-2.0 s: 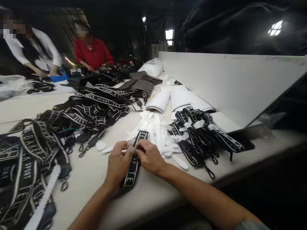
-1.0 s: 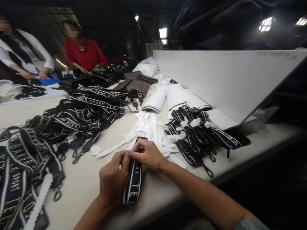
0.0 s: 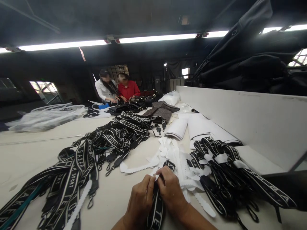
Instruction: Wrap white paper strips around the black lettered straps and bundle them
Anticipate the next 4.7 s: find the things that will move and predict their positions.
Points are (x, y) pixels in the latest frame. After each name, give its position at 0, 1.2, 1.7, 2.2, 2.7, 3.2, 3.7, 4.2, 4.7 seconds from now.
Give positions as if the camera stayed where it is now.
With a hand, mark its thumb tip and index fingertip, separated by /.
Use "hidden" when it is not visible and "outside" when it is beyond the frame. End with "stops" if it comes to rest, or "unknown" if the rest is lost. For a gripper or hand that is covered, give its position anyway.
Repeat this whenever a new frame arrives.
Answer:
black lettered strap: (158, 198) (153, 184) (154, 185) (249, 156) (242, 159) (237, 156) stops
white paper strip: (156, 176) (151, 174) (147, 172) (229, 145) (231, 148) (229, 156) stops
black lettered strap: hidden hidden hidden hidden hidden hidden (117, 134) (86, 49) hidden
left hand: (152, 180)/(155, 187) (145, 172)/(145, 175) (148, 170)/(146, 172) (142, 169)/(140, 170) (149, 171)/(148, 179) (121, 156)/(120, 154) (111, 159)/(110, 156) (112, 154)/(98, 153) unknown
right hand: (161, 178)/(156, 179) (154, 170)/(158, 178) (150, 175)/(157, 170) (230, 141)/(229, 131) (230, 144)/(229, 141) (148, 152)/(146, 150) (115, 140)/(115, 138) (74, 13)/(101, 30) unknown

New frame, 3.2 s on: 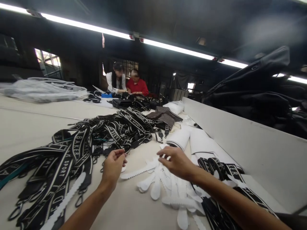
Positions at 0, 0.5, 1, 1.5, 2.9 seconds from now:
black lettered strap: hidden (124, 129) (182, 45) hidden (164, 224)
left hand: (126, 155)/(123, 151) (113, 155)/(112, 151) (120, 150)/(104, 145) unknown
right hand: (159, 158)/(155, 155) (120, 135)/(121, 133) (213, 11)/(202, 32) unknown

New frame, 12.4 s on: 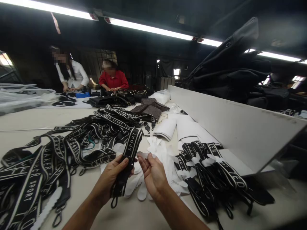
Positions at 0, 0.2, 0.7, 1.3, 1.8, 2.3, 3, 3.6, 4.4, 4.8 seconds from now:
black lettered strap: (127, 162) (123, 160) (125, 166) (131, 189) (144, 201) (145, 209) (147, 207) (143, 205) (141, 217) (144, 218)
white paper strip: (141, 155) (136, 155) (131, 157) (130, 193) (151, 189) (154, 192) (152, 188) (146, 190) (144, 192) (148, 190)
left hand: (132, 159)/(133, 158) (128, 157)/(128, 155) (131, 159)/(130, 156) (138, 190)/(143, 183) (151, 203)/(154, 198) (152, 207)/(154, 194) (150, 186)/(148, 192) (143, 188)/(145, 193) (141, 187)/(145, 192) (142, 189)/(148, 192)
right hand: (149, 153)/(149, 153) (145, 152)/(145, 154) (141, 152)/(142, 157) (139, 193)/(125, 200) (154, 190)/(151, 194) (152, 188)/(152, 193) (150, 189)/(150, 195) (147, 187)/(150, 192) (145, 187)/(149, 189) (146, 187)/(144, 191)

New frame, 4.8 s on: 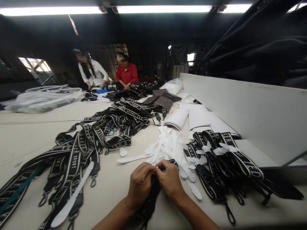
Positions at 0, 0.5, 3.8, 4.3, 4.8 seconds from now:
black lettered strap: (154, 190) (154, 189) hidden (244, 171) (244, 171)
white paper strip: (156, 169) (155, 170) hidden (222, 155) (222, 155)
black lettered strap: hidden hidden (15, 126) (39, 102) (84, 57)
left hand: (152, 168)/(157, 171) (158, 166)/(155, 167) (5, 106)/(10, 106) unknown

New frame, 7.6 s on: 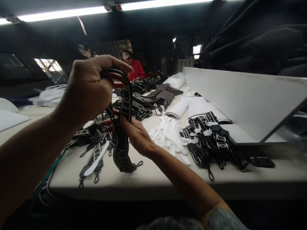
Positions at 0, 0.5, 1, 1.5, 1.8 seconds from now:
black lettered strap: (124, 115) (135, 114) (136, 128) (132, 131) (134, 132)
left hand: (104, 84)/(132, 73) (125, 73)/(151, 77) (129, 97)/(143, 100) (122, 82)/(133, 101) (116, 92)/(128, 97)
right hand: (118, 112)/(105, 112) (116, 114)/(114, 124) (123, 114)/(120, 121) (126, 137)/(118, 149) (131, 139)/(125, 142)

